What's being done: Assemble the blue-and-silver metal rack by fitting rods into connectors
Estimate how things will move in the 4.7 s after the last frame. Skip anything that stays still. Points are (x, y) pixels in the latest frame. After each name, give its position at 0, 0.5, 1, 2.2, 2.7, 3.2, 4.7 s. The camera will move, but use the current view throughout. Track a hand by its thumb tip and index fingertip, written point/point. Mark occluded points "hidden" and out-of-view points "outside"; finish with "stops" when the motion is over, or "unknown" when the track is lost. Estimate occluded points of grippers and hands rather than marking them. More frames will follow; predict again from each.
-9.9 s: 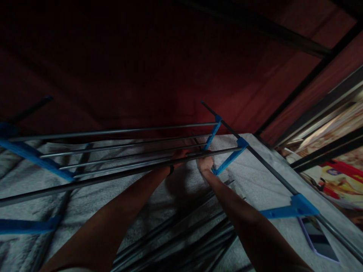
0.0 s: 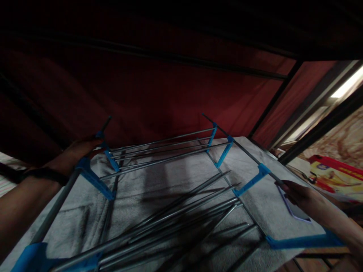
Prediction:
blue-and-silver metal rack: hidden (168, 160) (159, 163) (162, 163) (161, 163) (156, 164) (158, 167)

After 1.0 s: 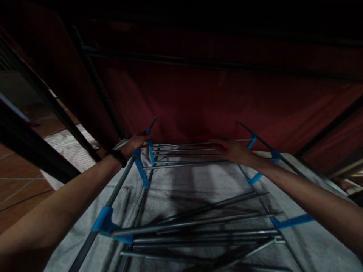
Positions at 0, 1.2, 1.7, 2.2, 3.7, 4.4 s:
right hand: (213, 147)/(206, 142) (165, 141)/(165, 141) (164, 139)/(163, 139) (164, 152)/(162, 150) (156, 146)/(153, 143) (154, 150)/(156, 150)

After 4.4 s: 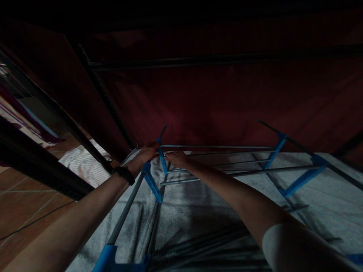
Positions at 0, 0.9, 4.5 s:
blue-and-silver metal rack: (200, 179) (202, 179) (220, 178)
left hand: (163, 143)/(162, 145) (162, 143)/(161, 146) (236, 143)/(238, 143)
right hand: (165, 159)/(166, 159) (164, 158)/(165, 157) (266, 137)/(267, 140)

